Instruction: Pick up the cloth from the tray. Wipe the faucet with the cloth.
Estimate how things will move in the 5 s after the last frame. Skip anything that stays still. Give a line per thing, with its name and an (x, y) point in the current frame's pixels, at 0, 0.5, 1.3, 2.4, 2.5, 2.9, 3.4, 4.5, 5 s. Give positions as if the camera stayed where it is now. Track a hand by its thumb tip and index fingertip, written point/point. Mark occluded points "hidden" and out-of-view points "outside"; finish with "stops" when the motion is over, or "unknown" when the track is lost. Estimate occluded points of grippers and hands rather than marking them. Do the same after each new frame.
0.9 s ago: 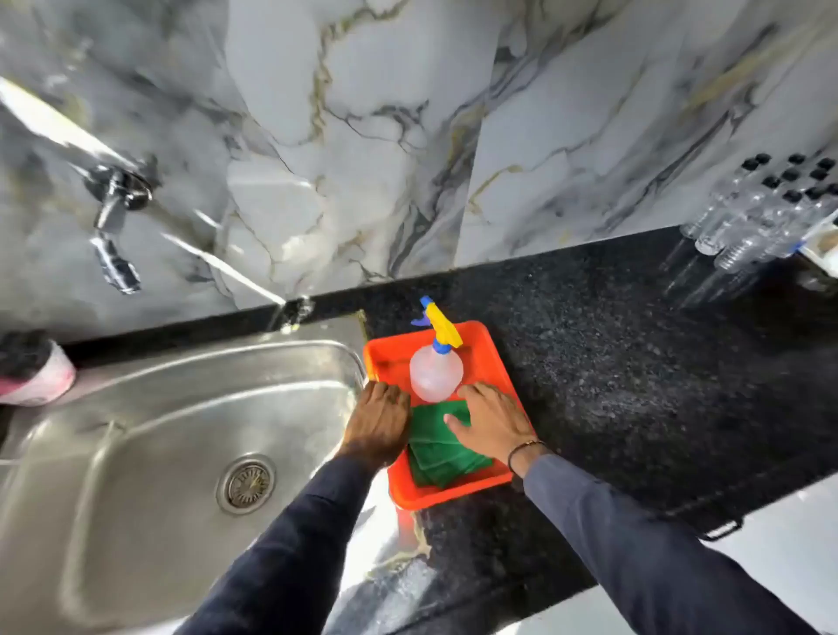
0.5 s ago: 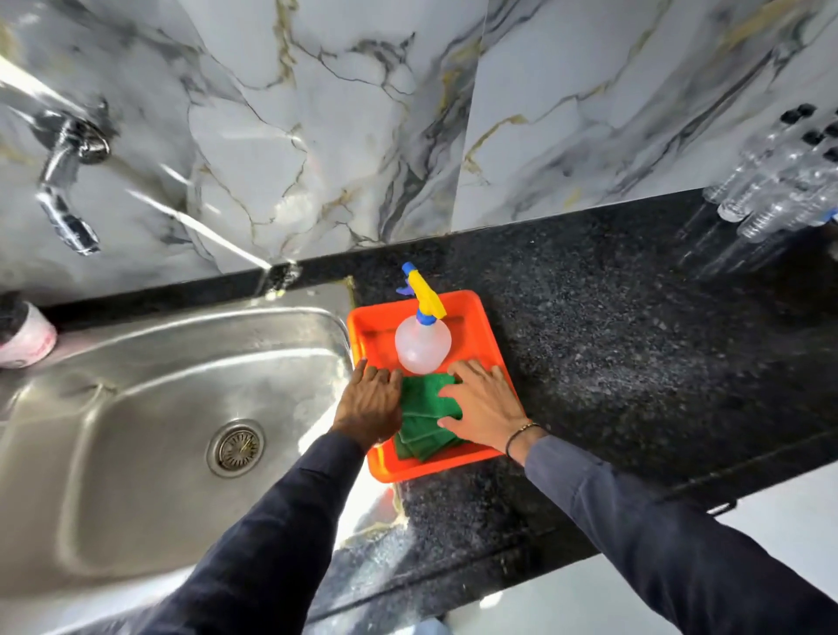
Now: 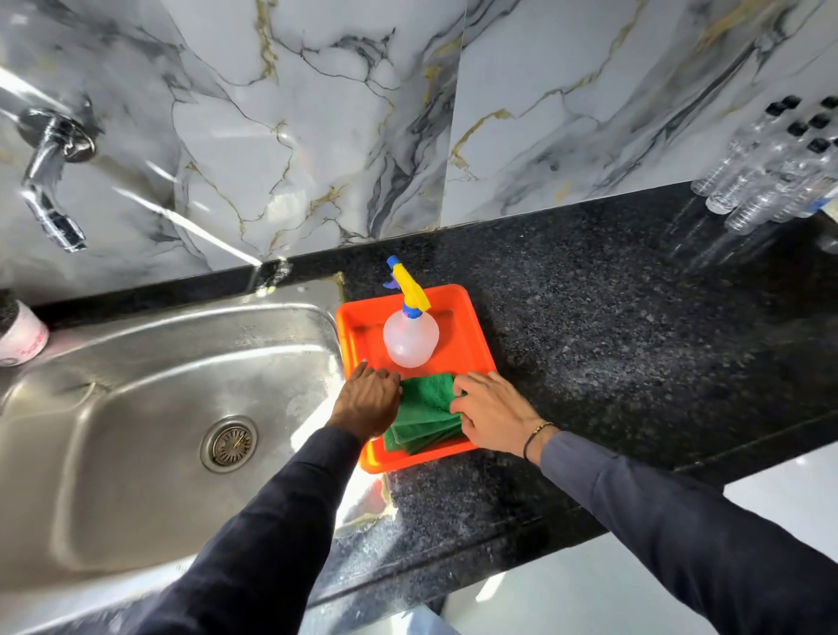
green cloth: (423, 412) (421, 415) (168, 199) (35, 134) (32, 137) (18, 191) outside (62, 137) (62, 168)
left hand: (397, 383)/(392, 383) (386, 411)/(391, 389) outside outside outside outside outside (82, 142)/(38, 108) (38, 148)/(73, 143)
right hand: (464, 417)/(456, 412) (432, 409)/(451, 397) (155, 187)/(165, 187) (8, 175)/(40, 138) (14, 185)/(28, 140) (42, 259)/(14, 194) outside outside outside

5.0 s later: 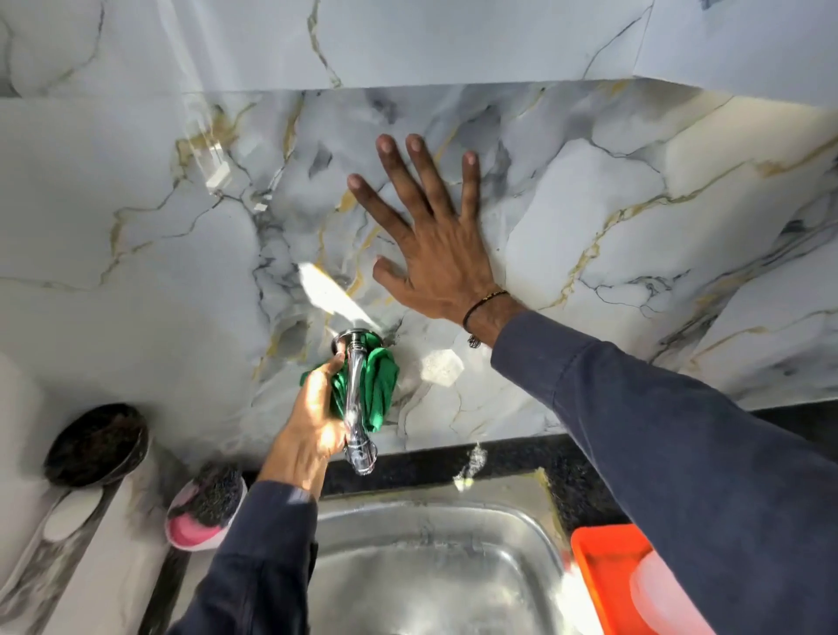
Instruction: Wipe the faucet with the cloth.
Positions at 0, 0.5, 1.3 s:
green cloth: (365, 382) (375, 377) (361, 592)
left hand: (345, 360)/(383, 362) (355, 427)/(356, 361) (354, 575)/(358, 563)
right hand: (378, 256)/(362, 168) (379, 255)/(365, 169) (378, 339)/(398, 246)

